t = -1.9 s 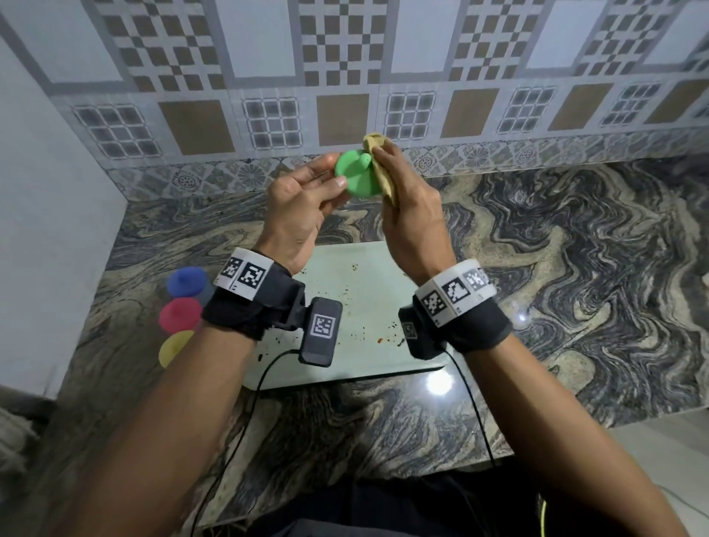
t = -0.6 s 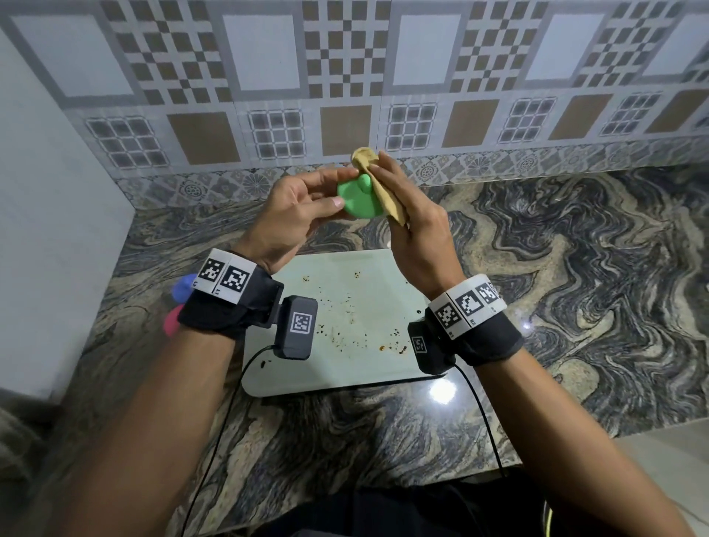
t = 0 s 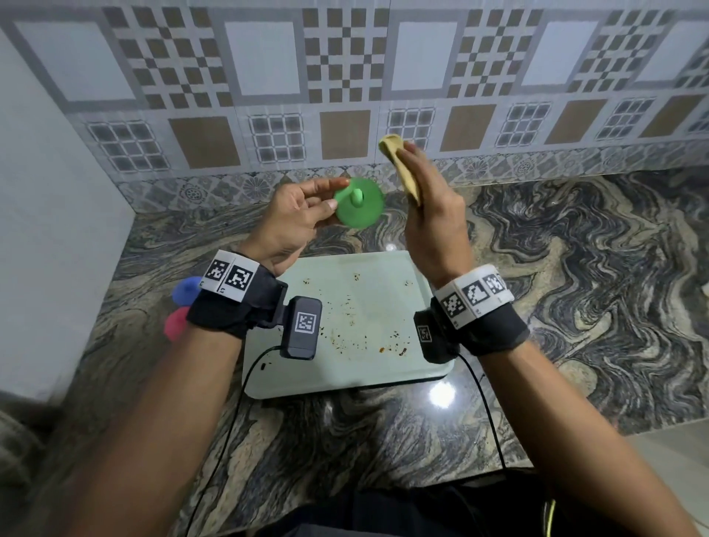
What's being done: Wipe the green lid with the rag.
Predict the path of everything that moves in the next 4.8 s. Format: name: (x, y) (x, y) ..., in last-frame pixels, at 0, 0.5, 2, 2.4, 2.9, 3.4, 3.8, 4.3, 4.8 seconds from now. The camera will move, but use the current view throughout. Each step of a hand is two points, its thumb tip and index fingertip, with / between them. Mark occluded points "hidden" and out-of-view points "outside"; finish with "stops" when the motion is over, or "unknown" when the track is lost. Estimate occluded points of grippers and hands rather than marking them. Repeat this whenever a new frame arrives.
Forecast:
green round lid: (359, 204) (359, 210) (337, 209) (342, 211) (332, 198) (354, 202) (353, 213) (344, 202) (339, 200)
yellow rag: (400, 166) (380, 185) (356, 198) (375, 178) (369, 186) (367, 185) (360, 188) (363, 202) (363, 204)
left hand: (337, 205)/(349, 186) (337, 209)/(350, 190) (321, 209)/(331, 192) (322, 213)/(332, 198) (312, 203)/(322, 186) (348, 218)/(343, 187) (335, 214)/(343, 190) (347, 215)/(342, 190) (333, 207)/(336, 190)
right hand: (413, 198)/(401, 153) (405, 212)/(384, 171) (377, 220)/(353, 204) (403, 199)/(377, 179) (395, 200)/(372, 187) (386, 212)/(365, 172) (383, 215)/(355, 178) (378, 217)/(364, 189) (378, 226)/(356, 196)

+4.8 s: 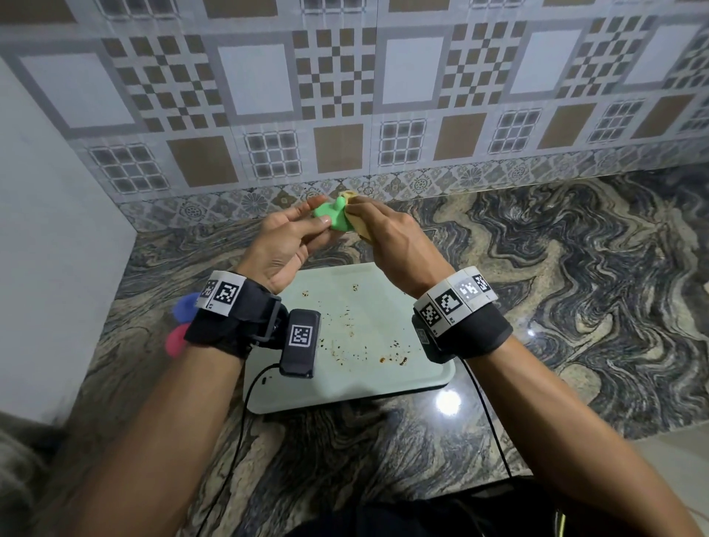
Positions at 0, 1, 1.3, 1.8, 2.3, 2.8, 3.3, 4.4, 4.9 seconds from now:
green round lid: (332, 214) (335, 201) (327, 196) (320, 213) (315, 216) (311, 216) (306, 201) (309, 219) (264, 232)
yellow rag: (356, 217) (364, 192) (347, 197) (339, 212) (347, 250) (356, 205) (367, 206) (345, 190) (281, 225)
left hand: (326, 222)/(329, 204) (337, 209)/(330, 182) (335, 209)/(333, 182) (324, 225)/(329, 203) (313, 225)/(319, 202) (311, 227)/(314, 203) (305, 210)/(301, 184) (295, 227)/(297, 206) (255, 241)/(258, 219)
right hand: (372, 238)/(349, 210) (385, 220)/(364, 179) (356, 228)/(341, 190) (360, 245)/(335, 229) (360, 249)/(325, 241) (364, 225)/(347, 212) (375, 224)/(362, 188) (358, 208)/(339, 173) (305, 242)/(280, 205)

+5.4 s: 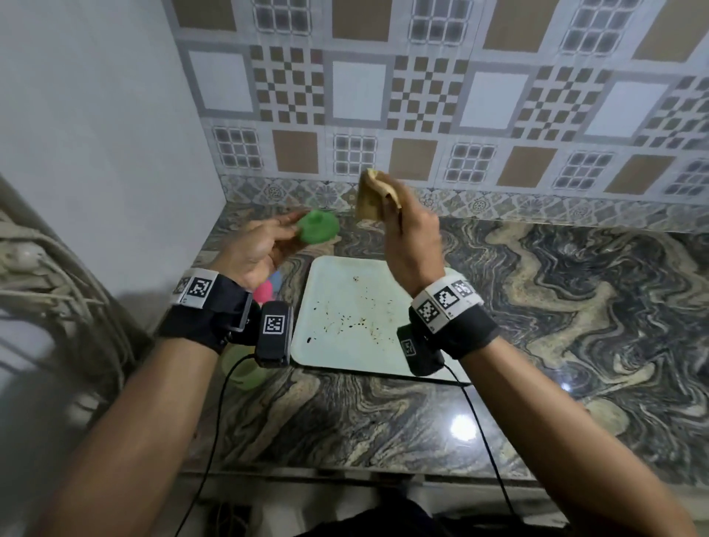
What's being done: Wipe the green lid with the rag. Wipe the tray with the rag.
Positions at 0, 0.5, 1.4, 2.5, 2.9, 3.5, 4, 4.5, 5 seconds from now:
green round lid: (317, 227) (293, 242) (239, 296) (242, 347) (250, 338) (240, 348) stops
yellow rag: (373, 196) (314, 237) (300, 318) (344, 291) (360, 306) (333, 286) (332, 285) (389, 285) (443, 285)
left hand: (299, 229)/(310, 214) (279, 246)/(289, 229) (233, 293)/(222, 288) (256, 353)/(235, 342) (263, 342)/(236, 327) (335, 371)/(301, 335) (338, 369)/(301, 334) (340, 368)/(304, 339) (354, 370)/(314, 345)
right hand: (385, 205)/(375, 179) (330, 256)/(308, 219) (326, 314)/(286, 299) (359, 295)/(342, 281) (367, 302)/(353, 306) (345, 312)/(337, 293) (316, 300)/(324, 280) (377, 296)/(379, 272) (426, 292)/(437, 274)

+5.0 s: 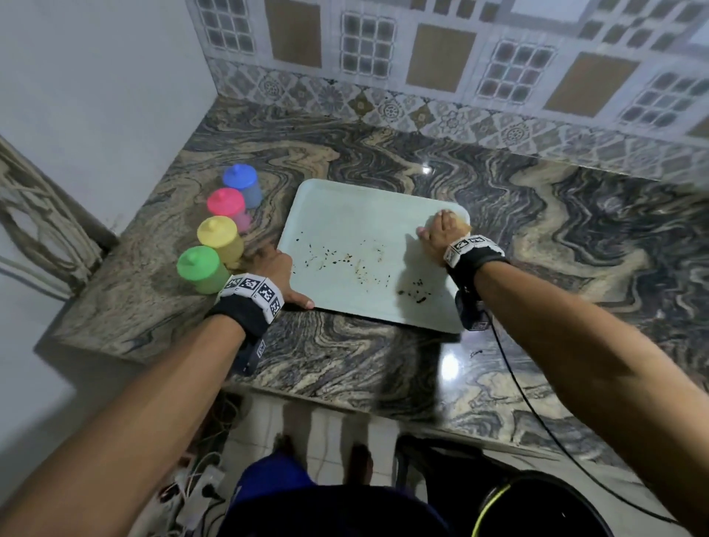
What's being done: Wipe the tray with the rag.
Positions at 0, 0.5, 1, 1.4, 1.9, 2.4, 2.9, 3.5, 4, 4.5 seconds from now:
yellow rag: (442, 226) (379, 217) (364, 233) (450, 276) (309, 258) (458, 292) (305, 264) (444, 309) (333, 203) (459, 216)
left hand: (318, 303)/(284, 271) (300, 307)/(281, 270) (304, 304)/(282, 267) (302, 307)/(284, 272) (292, 297)/(284, 266) (303, 310)/(288, 275) (277, 299)/(278, 277) (286, 310)/(276, 268) (323, 310)/(313, 255) (327, 310)/(317, 243)
right hand: (420, 231)/(439, 212) (342, 234)/(366, 213) (346, 257)/(351, 231) (417, 284)/(442, 266) (295, 291)/(299, 256) (433, 306)/(451, 278) (284, 295)/(293, 259) (438, 320)/(434, 299) (332, 222)/(330, 194) (442, 233)/(449, 214)

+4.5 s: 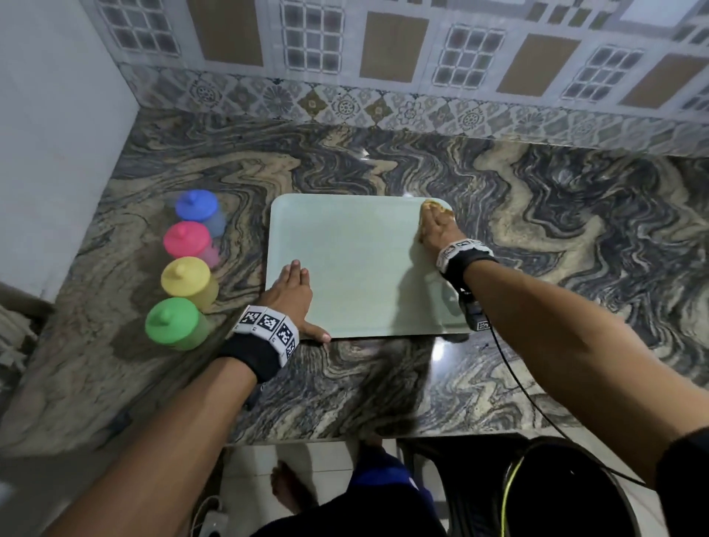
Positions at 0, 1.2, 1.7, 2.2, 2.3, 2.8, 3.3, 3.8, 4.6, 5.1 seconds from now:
yellow rag: (436, 210) (427, 327) (416, 315) (309, 310) (292, 311) (290, 271) (300, 204) (340, 200) (322, 243) (360, 260)
left hand: (328, 337)/(300, 264) (335, 334)/(302, 264) (302, 339)/(269, 266) (299, 338)/(270, 266) (299, 338)/(271, 266) (297, 337)/(271, 265) (298, 325)/(272, 257) (306, 325)/(286, 249) (306, 328)/(284, 262) (308, 330)/(287, 260)
right hand: (423, 230)/(425, 209) (421, 335)/(421, 326) (411, 332)/(395, 313) (344, 325)/(304, 317) (322, 327)/(289, 321) (312, 287)/(283, 279) (313, 217)/(290, 203) (350, 218)/(336, 199) (334, 262)/(328, 238) (369, 279)/(372, 256)

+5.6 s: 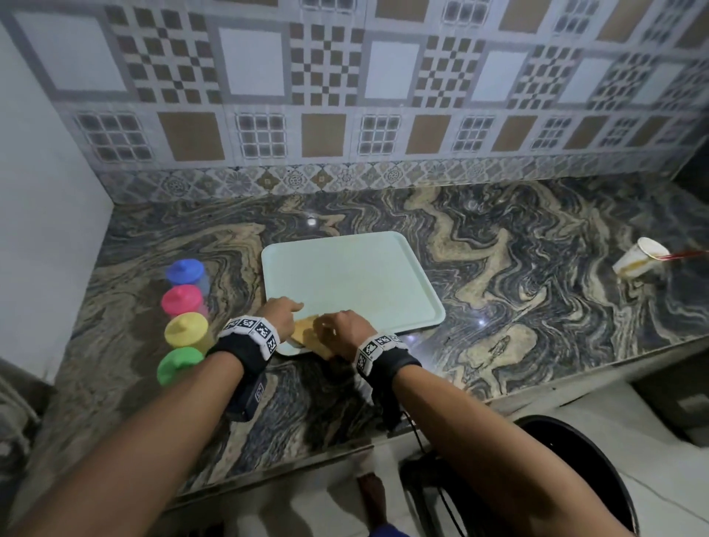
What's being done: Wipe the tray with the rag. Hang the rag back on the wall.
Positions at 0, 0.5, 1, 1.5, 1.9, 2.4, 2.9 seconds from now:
yellow rag: (310, 334) (310, 316) (239, 228) (112, 88) outside outside outside
left hand: (288, 314)/(295, 299) (305, 308)/(301, 312) (230, 198)/(220, 200) (67, 83)/(60, 62) outside outside outside
right hand: (319, 331)/(317, 331) (317, 325)/(324, 306) (254, 211)/(261, 184) (109, 36)/(100, 18) outside outside outside

